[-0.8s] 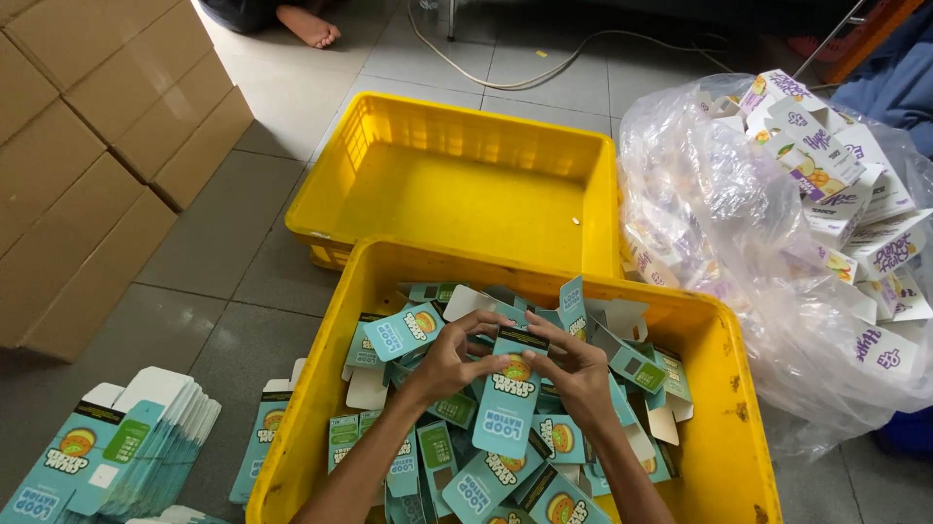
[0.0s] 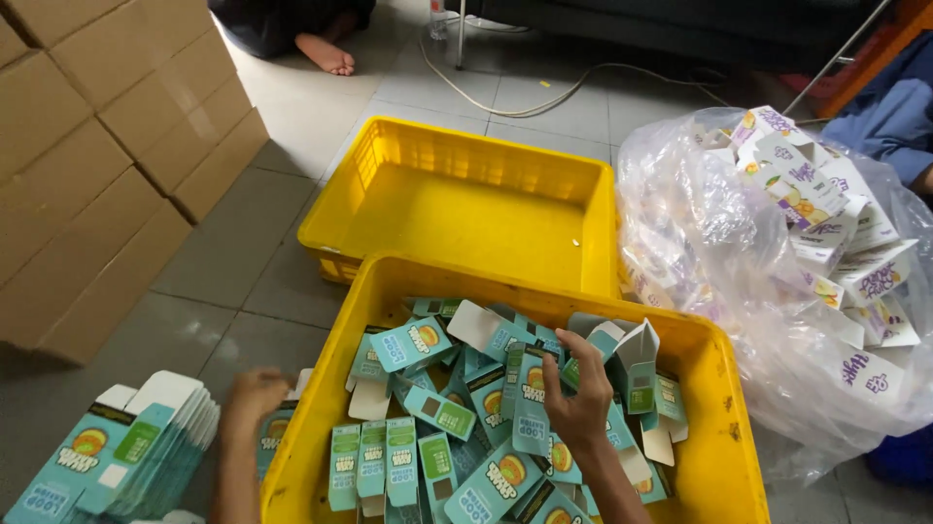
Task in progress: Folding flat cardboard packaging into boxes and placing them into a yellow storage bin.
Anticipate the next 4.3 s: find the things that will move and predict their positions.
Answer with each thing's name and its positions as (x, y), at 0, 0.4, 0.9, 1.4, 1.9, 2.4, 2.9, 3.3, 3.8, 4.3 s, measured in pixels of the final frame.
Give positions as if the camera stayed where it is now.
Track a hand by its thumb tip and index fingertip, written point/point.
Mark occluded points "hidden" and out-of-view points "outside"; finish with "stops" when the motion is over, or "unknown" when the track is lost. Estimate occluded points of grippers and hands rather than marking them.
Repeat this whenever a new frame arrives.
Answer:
teal printed carton: (276, 432) (277, 419) (250, 339) (488, 426) (484, 427) (489, 395) (488, 410) (481, 428) stops
left hand: (291, 384)/(279, 379) (275, 424)/(244, 430) (249, 370)/(245, 367) (474, 445)/(482, 414) (488, 440)/(479, 360) (487, 393)/(454, 323) (488, 402)/(472, 328) (479, 410)/(485, 369) (483, 415)/(480, 347) (483, 422)/(488, 353)
right hand: (546, 359)/(560, 334) (541, 360)/(555, 336) (536, 364)/(536, 356) (491, 405)/(492, 355) (499, 418)/(517, 411) (503, 385)/(509, 355) (505, 400)/(506, 358) (505, 411)/(511, 378) (501, 401)/(498, 375) (512, 394)/(500, 378)

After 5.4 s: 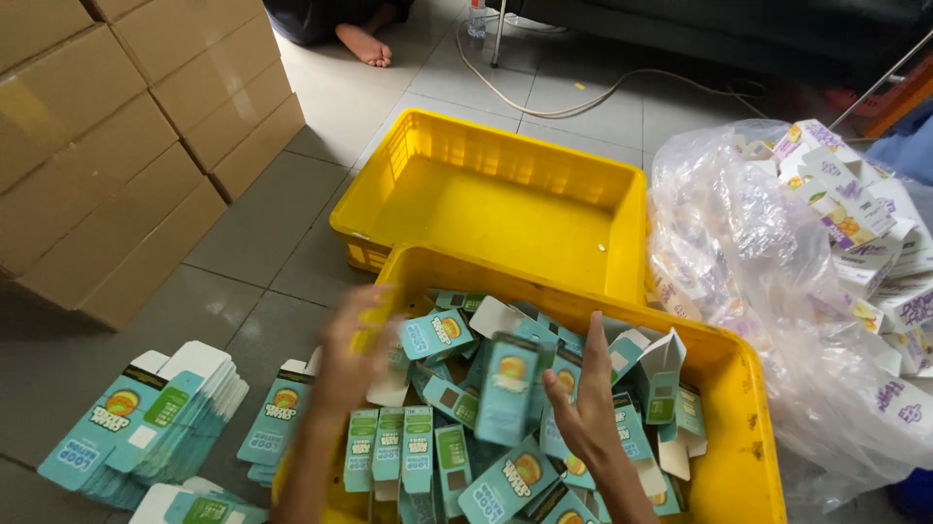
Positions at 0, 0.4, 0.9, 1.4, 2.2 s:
teal printed carton: (506, 389) (490, 416) (490, 416) hidden hidden
teal printed carton: (277, 418) (287, 414) (330, 305) (496, 403) (498, 394)
left hand: (396, 326)/(390, 292) (285, 409)/(259, 407) (324, 333)/(331, 322) (498, 430)/(511, 407) (505, 398)/(481, 323)
right hand: (548, 374)/(593, 317) (544, 371)/(568, 336) (529, 388)/(530, 368) (496, 433)/(506, 368) (529, 386)/(556, 345)

